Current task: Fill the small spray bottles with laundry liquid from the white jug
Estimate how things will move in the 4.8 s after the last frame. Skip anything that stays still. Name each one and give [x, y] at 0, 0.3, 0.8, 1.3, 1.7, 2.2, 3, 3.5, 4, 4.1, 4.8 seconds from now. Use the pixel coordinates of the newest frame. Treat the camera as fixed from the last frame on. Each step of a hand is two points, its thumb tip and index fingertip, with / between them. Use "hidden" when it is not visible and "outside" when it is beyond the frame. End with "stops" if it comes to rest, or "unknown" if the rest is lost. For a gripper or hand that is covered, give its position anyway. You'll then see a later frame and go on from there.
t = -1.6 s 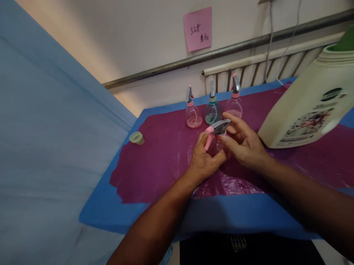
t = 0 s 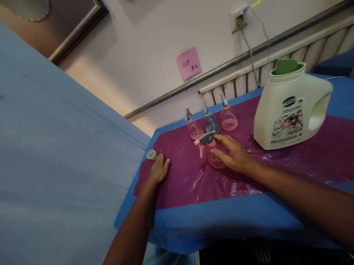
left hand: [170, 158]/[164, 154] [169, 159]/[164, 155] [172, 146]/[169, 148] [179, 142]/[182, 140] [187, 163]/[196, 175] [164, 191]/[164, 184] [160, 194]/[158, 188] [159, 177]/[156, 173] [153, 168]/[152, 170] [154, 168]/[153, 169] [214, 149]/[209, 142]
right hand: [212, 150]/[209, 138] [212, 152]/[209, 137] [211, 155]/[209, 138] [219, 142]/[215, 129] [211, 158]/[210, 132] [213, 160]/[210, 133] [214, 160]/[213, 134] [213, 161]/[214, 135] [213, 161]/[213, 135] [213, 160]/[213, 134] [225, 139]/[219, 128]

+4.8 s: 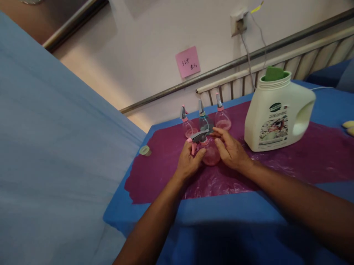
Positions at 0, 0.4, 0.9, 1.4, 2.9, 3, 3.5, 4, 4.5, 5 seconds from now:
pink and grey trigger spray head: [200, 137] [200, 136] [215, 133] [211, 132] [202, 134] [202, 134] [203, 132] [200, 132] stops
left hand: [205, 148]/[201, 142] [182, 148]/[191, 139] [193, 151]/[198, 142] [201, 151]/[199, 144] [190, 142]/[196, 140] [190, 142]/[195, 141] [191, 142]/[190, 135] [186, 142]/[184, 136] [200, 156]/[188, 131] [202, 157]/[193, 132]
right hand: [216, 140]/[211, 129] [214, 144]/[210, 129] [211, 153]/[209, 133] unknown

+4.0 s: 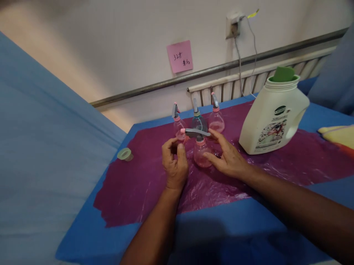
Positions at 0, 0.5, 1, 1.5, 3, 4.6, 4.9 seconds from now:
clear pink spray bottle body: [204, 155] [205, 154] [205, 153] [205, 154] [201, 154] [195, 153] [195, 153]
pink and grey trigger spray head: [195, 134] [195, 134] [195, 133] [195, 133] [192, 132] [187, 132] [187, 132]
left hand: [182, 146]/[179, 139] [197, 162]/[187, 132] [199, 162]/[192, 133] [199, 154]/[199, 148] [199, 158]/[193, 173] unknown
right hand: [204, 154]/[207, 130] [211, 155]/[212, 127] [214, 151]/[213, 126] [215, 146]/[210, 133] [205, 165]/[214, 169] stops

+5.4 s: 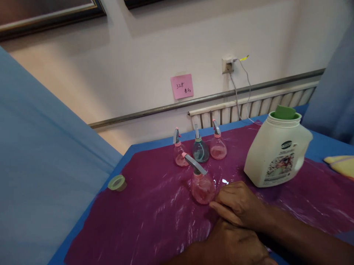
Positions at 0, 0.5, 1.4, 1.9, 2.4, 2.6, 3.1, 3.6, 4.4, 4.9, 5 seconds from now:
left hand: outside/[252, 261] outside/[253, 262] outside/[252, 259] outside/[254, 261] outside/[255, 264] outside/[255, 263] outside/[256, 264] [279, 264]/outside [234, 194]/[243, 209] [231, 190]/[236, 214] [230, 192]/[236, 221]
right hand: [212, 204]/[223, 212] [211, 206]/[221, 212] [220, 195]/[211, 199] [222, 195]/[211, 201] [221, 186]/[213, 184] [218, 182]/[215, 172] [219, 171]/[220, 165] [219, 172]/[224, 168] [221, 166]/[224, 173] [223, 173]/[225, 181] [223, 182]/[223, 188]

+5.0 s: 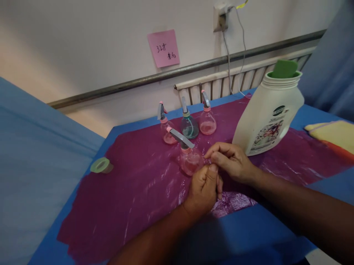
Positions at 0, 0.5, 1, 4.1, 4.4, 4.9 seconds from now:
left hand: [215, 164]/[220, 188] [218, 170]/[217, 190] [216, 171]/[218, 185] [175, 198]/[183, 195] [179, 166]/[179, 169] [195, 167]/[179, 145]
right hand: [208, 156]/[208, 162] [205, 179]/[206, 181] [211, 169]/[210, 177] [203, 164]/[197, 158] [203, 164]/[197, 157] [203, 170]/[198, 141]

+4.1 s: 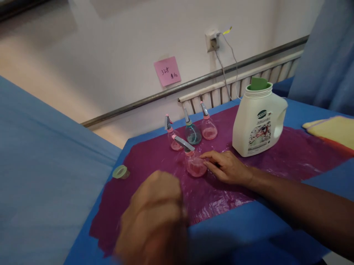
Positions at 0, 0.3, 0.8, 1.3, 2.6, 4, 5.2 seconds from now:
pink and grey trigger spray head: [184, 144] [184, 144] [186, 144] [189, 143] [190, 147] [181, 150] [180, 137]
left hand: [178, 185]/[185, 184] [184, 167]/[185, 169] [199, 167]/[184, 149] [202, 169]/[189, 149] [206, 173]/[193, 154] [204, 172]/[189, 154] [203, 172]/[189, 153]
right hand: [205, 164]/[200, 159] [205, 165]/[199, 159] [206, 170]/[199, 145] [207, 170]/[198, 147] [204, 165]/[200, 154] [188, 156]/[176, 136] [183, 146]/[177, 121]

